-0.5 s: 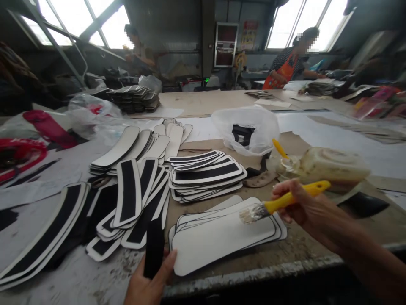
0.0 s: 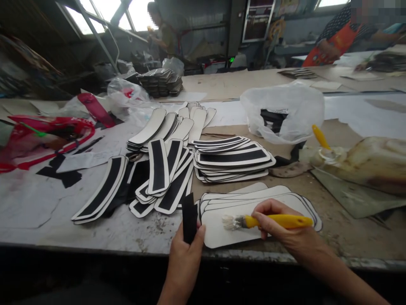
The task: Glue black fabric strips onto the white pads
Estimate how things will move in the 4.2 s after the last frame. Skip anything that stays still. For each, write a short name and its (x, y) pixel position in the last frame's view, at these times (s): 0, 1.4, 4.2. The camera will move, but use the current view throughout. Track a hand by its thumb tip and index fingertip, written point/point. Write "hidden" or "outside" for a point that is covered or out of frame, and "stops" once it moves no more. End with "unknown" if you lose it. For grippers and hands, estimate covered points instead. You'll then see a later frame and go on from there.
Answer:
yellow-handled glue brush: (270, 221) (284, 258) hidden
bunch of black fabric strips: (189, 219) hidden (176, 239)
right hand: (253, 213)/(256, 219) (266, 247)/(261, 247) unknown

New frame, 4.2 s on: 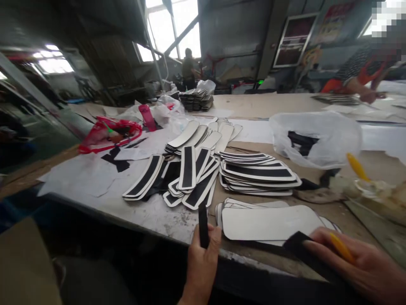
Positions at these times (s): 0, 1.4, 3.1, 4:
yellow-handled glue brush: hidden (237, 213) (339, 235) (335, 232)
bunch of black fabric strips: (204, 226) (212, 209) (209, 211) (209, 208)
white rounded pad: (271, 224) (269, 223) (261, 225) (259, 223)
black fabric strip: hidden (251, 234) (259, 225) (259, 224)
left hand: (219, 227)/(216, 229) (224, 215)/(220, 224) (228, 218)/(218, 224) (227, 218)/(217, 230)

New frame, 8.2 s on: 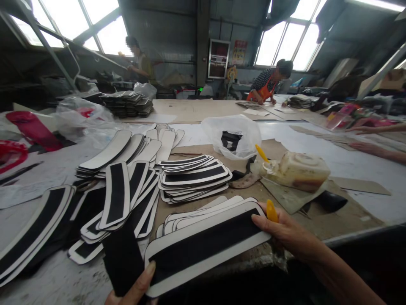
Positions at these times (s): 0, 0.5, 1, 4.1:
yellow-handled glue brush: (273, 220) (269, 227) hidden (253, 217)
bunch of black fabric strips: hidden (128, 255) (115, 259) hidden
white rounded pad: (206, 246) (219, 239) (205, 244) (189, 244)
black fabric strip: (206, 246) (216, 239) (203, 244) (189, 244)
right hand: (251, 215)/(247, 219) (248, 227)/(254, 233) unknown

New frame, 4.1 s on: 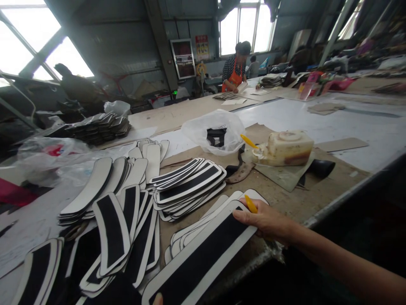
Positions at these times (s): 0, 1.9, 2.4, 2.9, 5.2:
yellow-handled glue brush: (255, 212) (257, 140) (263, 139) (264, 189) (264, 211)
white rounded pad: (202, 258) (198, 176) stops
black fabric strip: (202, 258) (198, 176) stops
right hand: (233, 212)/(240, 217) (252, 146)/(256, 149) (257, 145)/(267, 147) (260, 185)/(257, 184) (262, 214)/(258, 214)

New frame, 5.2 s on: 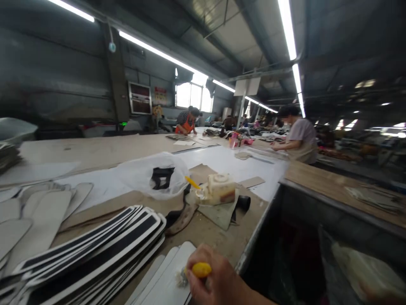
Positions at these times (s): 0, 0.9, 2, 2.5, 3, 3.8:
yellow-handled glue brush: (195, 271) hidden hidden outside (192, 274) outside

